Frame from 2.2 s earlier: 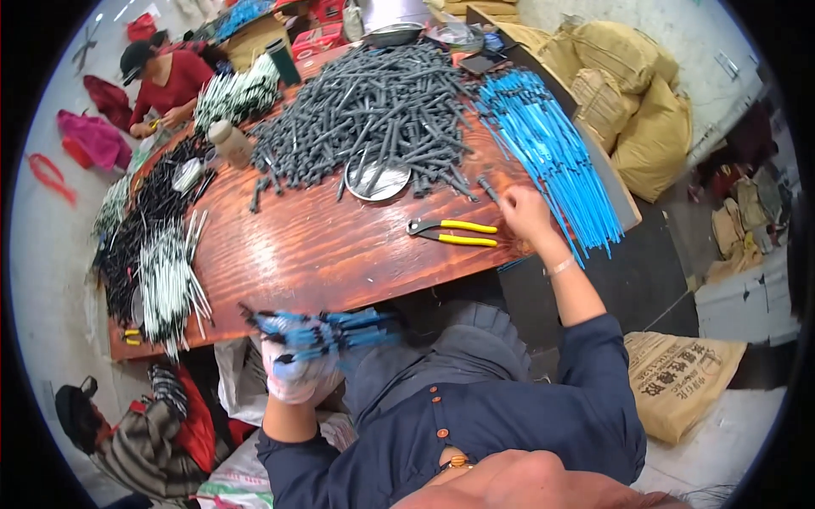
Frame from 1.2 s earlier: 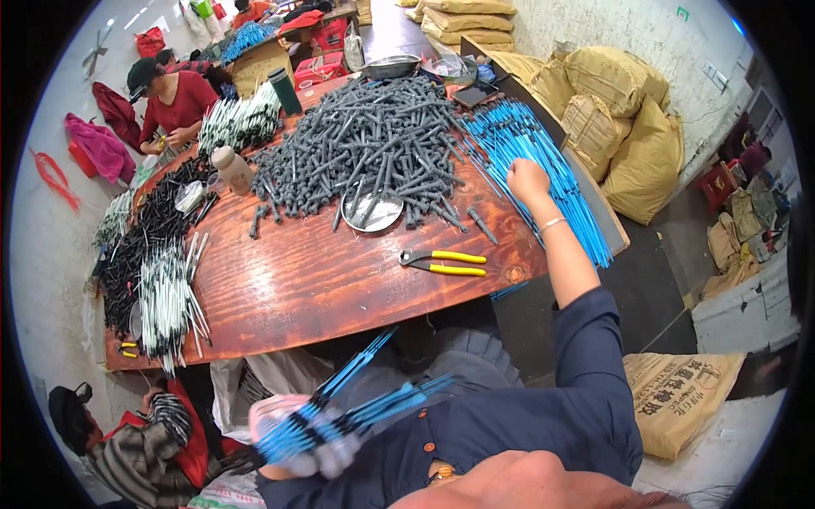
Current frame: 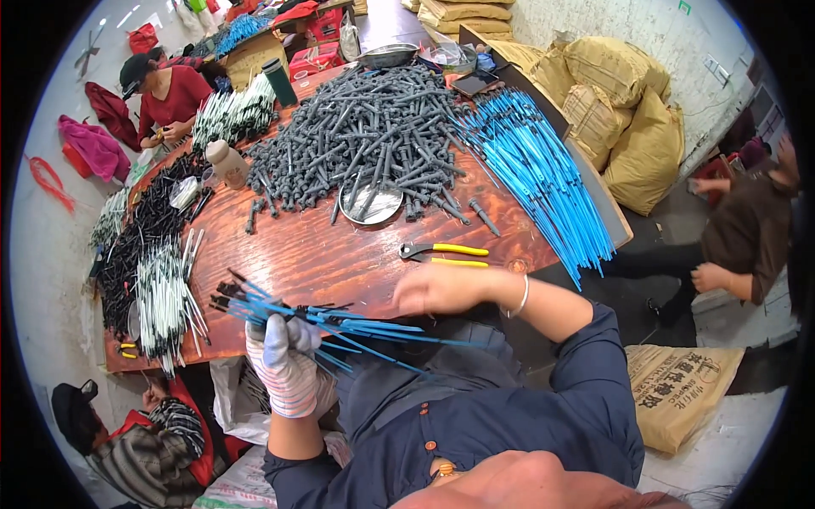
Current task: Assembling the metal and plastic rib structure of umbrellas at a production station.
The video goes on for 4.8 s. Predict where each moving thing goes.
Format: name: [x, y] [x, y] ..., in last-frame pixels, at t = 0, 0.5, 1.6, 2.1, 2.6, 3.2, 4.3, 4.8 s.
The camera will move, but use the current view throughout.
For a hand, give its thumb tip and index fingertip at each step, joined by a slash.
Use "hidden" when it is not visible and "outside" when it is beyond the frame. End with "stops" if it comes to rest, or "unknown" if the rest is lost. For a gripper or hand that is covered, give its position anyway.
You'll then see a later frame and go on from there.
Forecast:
bundle of blue umbrella ribs: [299, 321] [297, 346] [309, 302] [295, 318] [285, 345] [279, 310] [273, 327] [329, 400]
left hand: [275, 326]/[277, 307] [266, 363]/[272, 349] [280, 301]/[280, 286] [280, 321]/[283, 308] [258, 348]/[256, 325] [259, 288]/[264, 272] [272, 321]/[271, 301] [342, 409]/[341, 376]
right hand: [406, 285]/[406, 280] [517, 167]/[519, 169] [391, 330]/[392, 347] [412, 313]/[416, 314] [531, 200]/[539, 203] [509, 248]/[513, 263] [416, 328]/[414, 316] [410, 387]/[408, 337]

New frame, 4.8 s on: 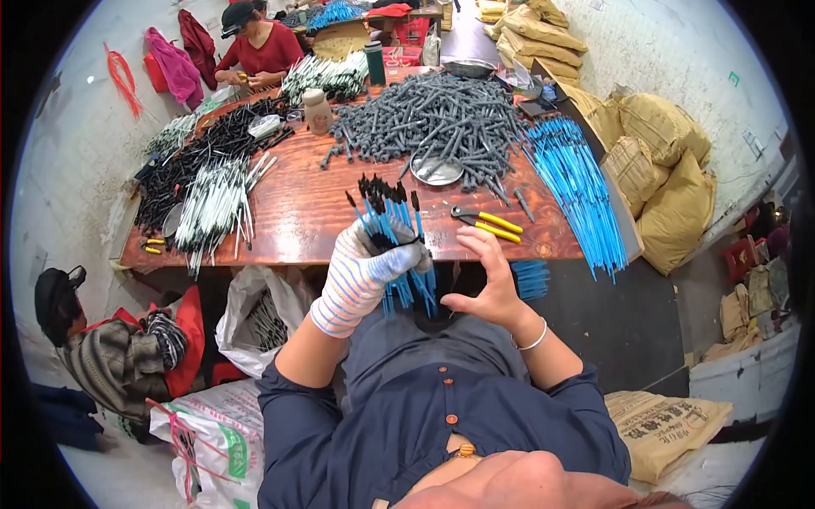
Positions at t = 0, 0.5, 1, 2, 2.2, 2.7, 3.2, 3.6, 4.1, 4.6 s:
bundle of blue umbrella ribs: [397, 244] [464, 294] [442, 291] [436, 300] [439, 299] [427, 258] stops
thin metal wire: hidden hidden hidden hidden [441, 163] [440, 228] [441, 237] [438, 235] stops
left hand: [410, 247]/[412, 232] [473, 336]/[478, 320] [451, 308]/[457, 300] [448, 315]/[453, 310] [448, 314]/[455, 306] [434, 271]/[440, 259] unknown
right hand: [446, 296]/[461, 241] [433, 316]/[425, 283] [459, 291]/[448, 279] [448, 173]/[449, 173] [446, 173]/[449, 173] [463, 229]/[450, 221] [467, 240]/[451, 232] [465, 238]/[450, 230] [456, 239]/[446, 231] [454, 238]/[443, 232]

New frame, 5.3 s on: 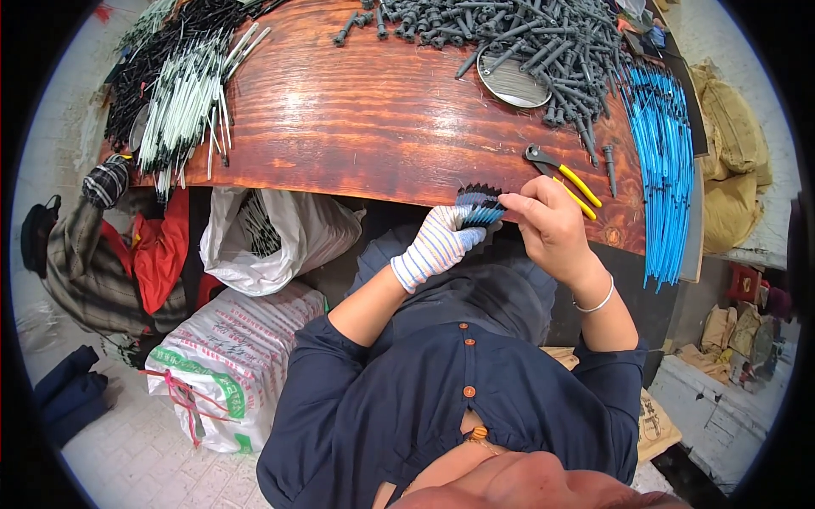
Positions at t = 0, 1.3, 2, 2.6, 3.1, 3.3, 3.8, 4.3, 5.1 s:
bundle of blue umbrella ribs: [480, 214] [475, 244] [474, 217] stops
thin metal wire: [494, 204] [506, 253] [492, 207] stops
thin metal wire: hidden hidden [519, 194] [512, 194] [513, 194] [512, 193] [509, 190] [503, 189] [489, 186]
left hand: [486, 237]/[496, 216] [488, 268]/[496, 257] [452, 193]/[491, 208] [446, 188]/[493, 208] [446, 188]/[493, 210] unknown
right hand: [522, 214]/[508, 202] [522, 86]/[524, 86] [555, 217]/[534, 197] [557, 223]/[529, 199] [557, 225]/[529, 199] [557, 223]/[528, 197] [553, 220]/[525, 193] [546, 208]/[520, 190] [536, 209]/[500, 184]

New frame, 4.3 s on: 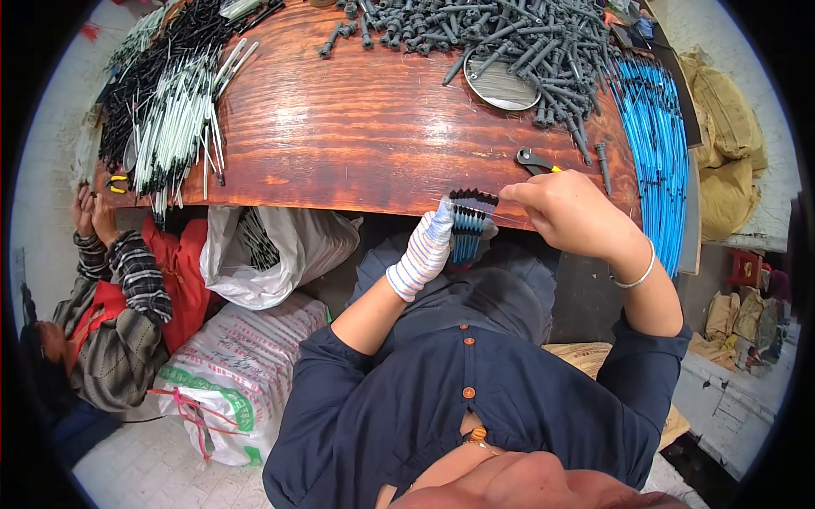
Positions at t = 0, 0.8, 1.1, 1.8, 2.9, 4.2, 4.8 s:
bundle of blue umbrella ribs: [469, 225] [465, 222] [463, 223] [468, 226] [468, 225] [418, 349] [485, 228]
yellow-handled pliers: [541, 165] [541, 165] [541, 165] [541, 165] [541, 165] [541, 165] [573, 177]
thin metal wire: [494, 195] [481, 193] [479, 193] [482, 198] [470, 194] hidden hidden
left hand: [440, 196]/[486, 217] [434, 196]/[480, 210] [432, 197]/[477, 204] [437, 195]/[484, 207] [452, 209]/[486, 220] [431, 330]/[462, 357] [498, 257]/[509, 246]
right hand: [538, 211]/[511, 195] [529, 213]/[491, 190] [526, 214]/[490, 192] [508, 205]/[495, 193] [519, 200]/[517, 179] [499, 352]/[442, 256] [564, 181]/[572, 167]

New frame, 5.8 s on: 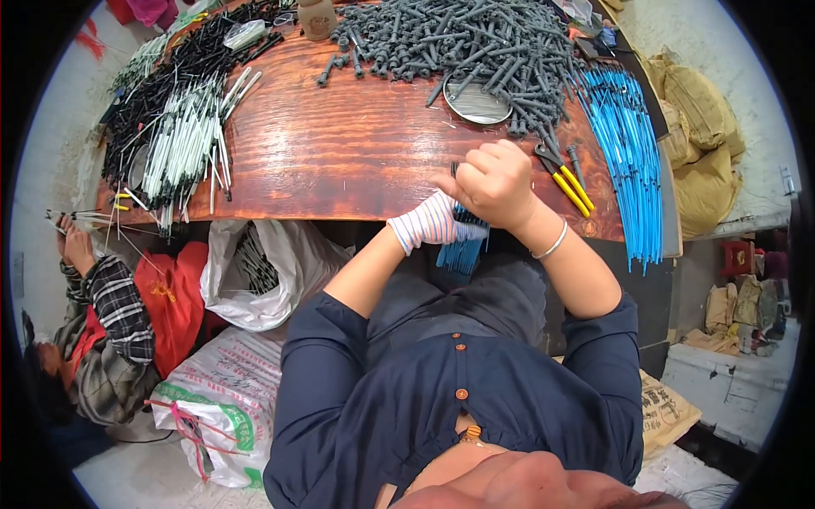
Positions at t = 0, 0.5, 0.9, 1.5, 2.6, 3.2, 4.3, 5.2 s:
bundle of blue umbrella ribs: [463, 239] [479, 224] [459, 224] [461, 228] [461, 226] [462, 228] [466, 233] [493, 258]
thin metal wire: hidden [498, 210] [469, 213] [466, 219] [470, 215] [471, 219] [480, 224] [496, 262]
thin metal wire: hidden hidden hidden [494, 141] [489, 181] [474, 172] [461, 170] hidden
left hand: [482, 237]/[486, 205] [480, 244]/[485, 218] [464, 247]/[473, 220] [465, 249]/[474, 222] [465, 252]/[477, 214] [466, 252]/[477, 212] [467, 254]/[479, 217] [486, 265]/[499, 250]
right hand: [441, 182]/[475, 186] [461, 160]/[477, 157] [483, 120]/[485, 120] [507, 145]/[504, 142] [512, 186]/[508, 184] [503, 172]/[497, 170] [481, 176]/[476, 174] [473, 260]/[470, 246]

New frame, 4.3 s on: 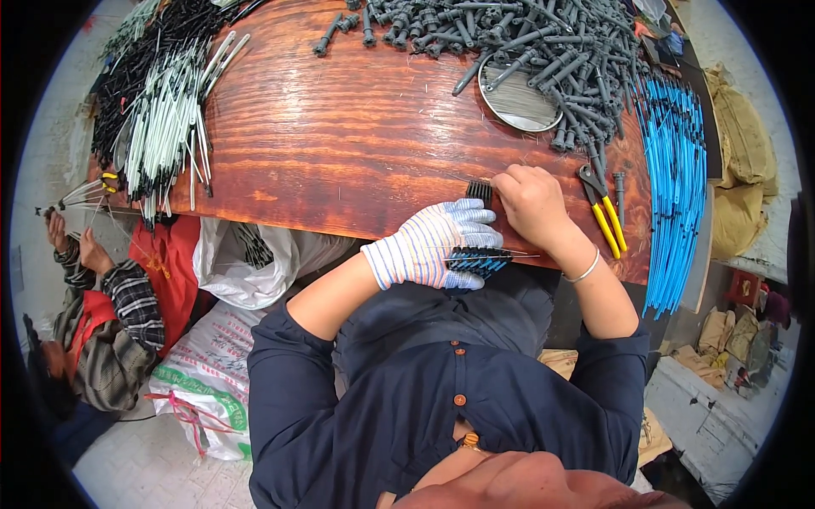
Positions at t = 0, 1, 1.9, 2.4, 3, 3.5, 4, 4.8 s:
bundle of blue umbrella ribs: [479, 261] [504, 310] [468, 294] [494, 261] [487, 262] [465, 277] [465, 283] [456, 286]
thin metal wire: [497, 253] [506, 315] [466, 267] [502, 239] [495, 241] [476, 253] [471, 264] [471, 266]
gray plastic umbrella runner: [348, 23] [348, 23] [348, 23] [342, 25] [392, 120] [419, 251] [423, 285] [417, 286]
left hand: [475, 286]/[496, 244] [495, 306]/[512, 289] [401, 297]/[480, 255] [332, 52]/[321, 34] [384, 110]/[393, 94] [403, 243]/[419, 217] [434, 300]/[425, 244] [441, 303]/[417, 244]
right hand: [507, 192]/[502, 188] [479, 324]/[479, 309] [457, 294]/[449, 285] [482, 260]/[472, 255] [471, 262]/[466, 257] [447, 285]/[448, 279] [439, 292]/[441, 286] [431, 299]/[432, 290]

